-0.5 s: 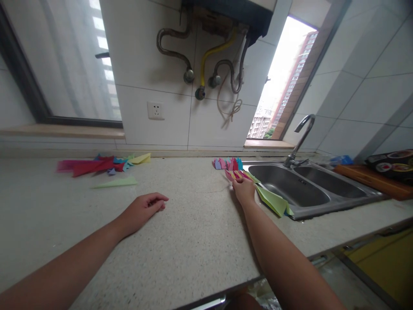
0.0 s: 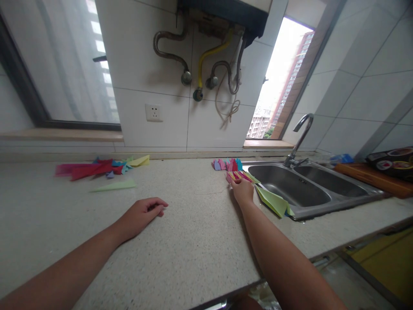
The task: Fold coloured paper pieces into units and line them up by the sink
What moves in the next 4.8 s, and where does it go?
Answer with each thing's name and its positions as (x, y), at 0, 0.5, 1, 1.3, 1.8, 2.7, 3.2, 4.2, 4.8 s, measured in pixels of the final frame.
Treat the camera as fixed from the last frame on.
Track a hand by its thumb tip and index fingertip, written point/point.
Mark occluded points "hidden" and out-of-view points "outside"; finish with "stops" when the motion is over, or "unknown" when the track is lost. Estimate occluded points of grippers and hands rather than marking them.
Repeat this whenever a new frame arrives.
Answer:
light green folded paper: (116, 186) (116, 186) (116, 186) (116, 186) (116, 186) (125, 182) (158, 171) (173, 179) (171, 178)
left hand: (164, 206)/(168, 207) (164, 207)/(168, 208) (164, 206)/(168, 208) (164, 206)/(169, 207) (161, 209)/(168, 210) (108, 190)/(109, 188) (150, 187)/(147, 187) (164, 200)/(165, 195) (156, 193)/(160, 190)
right hand: (230, 178)/(233, 184) (230, 178)/(234, 184) (195, 192)/(194, 192) (173, 198)/(171, 191) (179, 200)/(175, 196) (179, 200)/(175, 196) (176, 193)/(173, 191) (171, 193)/(171, 189) (169, 195)/(169, 190)

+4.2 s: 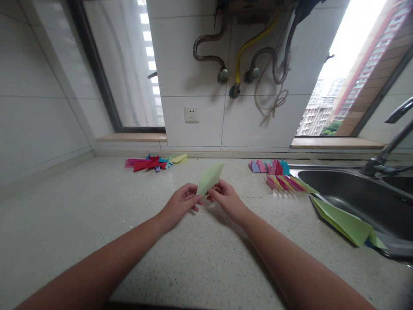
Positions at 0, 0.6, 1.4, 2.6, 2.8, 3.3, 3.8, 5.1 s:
light green folded paper: (210, 178) (208, 177) (210, 180) (208, 178) (209, 179) (204, 180) (204, 189) (205, 193)
left hand: (202, 197)/(202, 192) (194, 190)/(198, 188) (203, 200)/(208, 197) (199, 196)/(197, 183) (199, 197)/(199, 186) (201, 199)/(200, 190) (193, 199)/(197, 192) (197, 192)/(200, 190)
right hand: (208, 191)/(207, 188) (206, 193)/(206, 188) (208, 187)/(212, 188) (208, 189)/(206, 187) (207, 190)/(205, 187) (207, 193)/(205, 190) (213, 193)/(217, 172) (213, 193)/(214, 187)

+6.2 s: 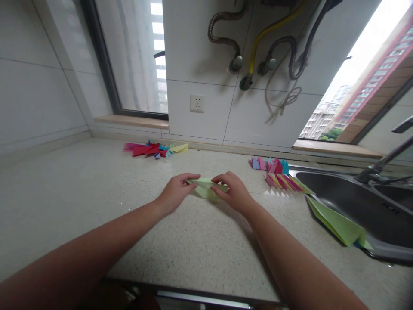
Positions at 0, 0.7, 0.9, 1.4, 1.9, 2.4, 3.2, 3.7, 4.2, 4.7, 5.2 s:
light green folded paper: (206, 188) (207, 182) (207, 180) (212, 180) (213, 182) (211, 192) (204, 185) stops
left hand: (198, 185)/(200, 176) (204, 191)/(200, 172) (204, 194)/(201, 174) (202, 195)/(204, 183) (201, 192)/(202, 183) (204, 196)/(211, 193) (201, 191)/(204, 192) stops
right hand: (214, 188)/(213, 184) (215, 185)/(214, 183) (217, 181)/(213, 179) (221, 178)/(217, 178) (219, 180)/(215, 180) (214, 185)/(210, 186) (210, 193)/(209, 194) stops

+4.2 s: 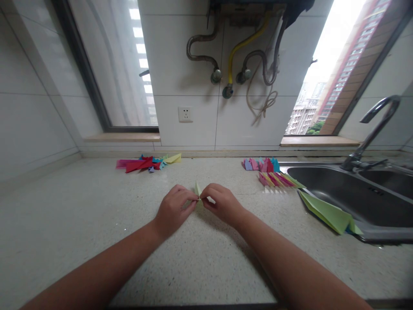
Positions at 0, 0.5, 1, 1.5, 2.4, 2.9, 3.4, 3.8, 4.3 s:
right hand: (205, 199)/(202, 200) (204, 199)/(202, 197) (204, 199)/(203, 198) (205, 199)/(204, 200) (204, 198)/(204, 202) (203, 199)/(203, 199) (203, 199)/(203, 199) (203, 195)/(204, 199) (207, 195)/(199, 189)

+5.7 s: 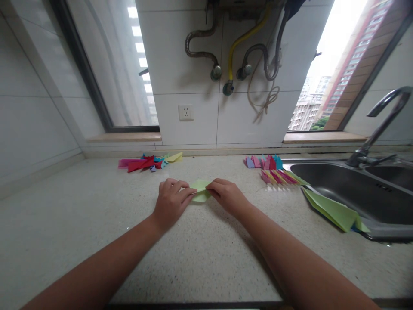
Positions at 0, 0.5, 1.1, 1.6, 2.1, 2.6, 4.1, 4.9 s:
light green folded paper: (201, 190) (202, 196) (200, 190) (210, 173) (220, 174) (213, 181) (203, 194) (203, 189)
left hand: (193, 195)/(196, 191) (197, 198)/(200, 200) (189, 193)/(194, 191) (185, 187)/(183, 181) (192, 197)/(189, 203) (197, 201)/(198, 201) (196, 194)/(197, 195) (198, 201)/(194, 183)
right hand: (209, 190)/(206, 192) (212, 191)/(207, 195) (211, 189)/(208, 192) (218, 181)/(218, 181) (224, 172)/(225, 178) (217, 178)/(220, 183) (206, 193)/(207, 196) (209, 191)/(204, 190)

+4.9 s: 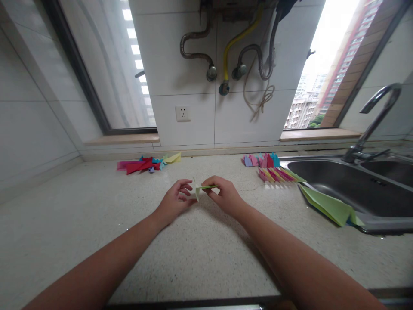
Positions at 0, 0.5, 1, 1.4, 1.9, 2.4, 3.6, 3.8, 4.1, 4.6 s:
light green folded paper: (201, 189) (203, 189) (208, 194) (209, 197) (205, 197) (204, 190) (203, 187) (215, 191) (223, 193) (228, 190)
left hand: (197, 200)/(192, 183) (194, 197)/(195, 191) (189, 191)/(190, 186) (190, 193)/(188, 190) (189, 193)/(185, 190) (188, 189)/(185, 189) (189, 196)/(185, 178) (193, 199)/(191, 185) (199, 210)/(203, 206) (200, 210)/(203, 211)
right hand: (206, 190)/(202, 189) (210, 190)/(201, 187) (206, 193)/(202, 186) (204, 197)/(201, 192) (204, 197)/(200, 188) (209, 187)/(205, 182) (219, 177)/(217, 175) (224, 175)/(224, 174) (228, 178)/(227, 176) (230, 177)/(229, 175)

